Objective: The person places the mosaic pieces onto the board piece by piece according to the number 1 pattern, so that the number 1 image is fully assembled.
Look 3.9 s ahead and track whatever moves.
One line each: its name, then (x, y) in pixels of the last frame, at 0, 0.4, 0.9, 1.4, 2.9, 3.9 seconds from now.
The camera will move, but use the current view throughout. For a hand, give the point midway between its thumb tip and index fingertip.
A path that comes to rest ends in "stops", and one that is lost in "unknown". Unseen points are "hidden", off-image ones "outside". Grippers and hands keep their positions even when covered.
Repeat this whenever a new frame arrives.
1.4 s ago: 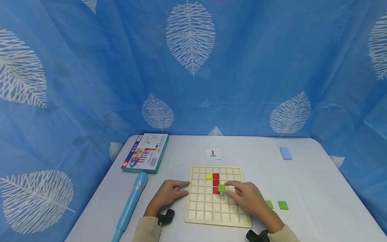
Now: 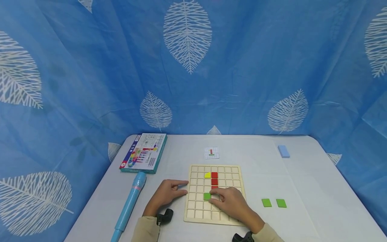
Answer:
green square mosaic tile: (267, 202) (267, 202) (267, 202) hidden (267, 201) (260, 197)
right hand: (209, 199) (209, 198) (214, 195) (239, 198) (271, 204) (264, 200)

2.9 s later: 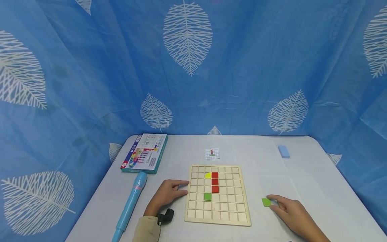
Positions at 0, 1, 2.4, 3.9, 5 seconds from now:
green square mosaic tile: (267, 202) (260, 198) (230, 197) (215, 196) (216, 197)
right hand: (271, 204) (264, 200) (233, 198) (217, 198) (223, 198)

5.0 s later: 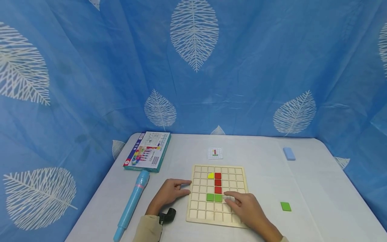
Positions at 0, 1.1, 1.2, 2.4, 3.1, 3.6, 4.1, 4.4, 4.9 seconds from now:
green square mosaic tile: (286, 206) (286, 206) (286, 206) (285, 205) (273, 202) (260, 197) (243, 196) (236, 199) (229, 198)
right hand: (226, 199) (280, 207) (285, 208) (290, 207) (277, 204) (262, 200) (245, 200) (237, 202) (230, 200)

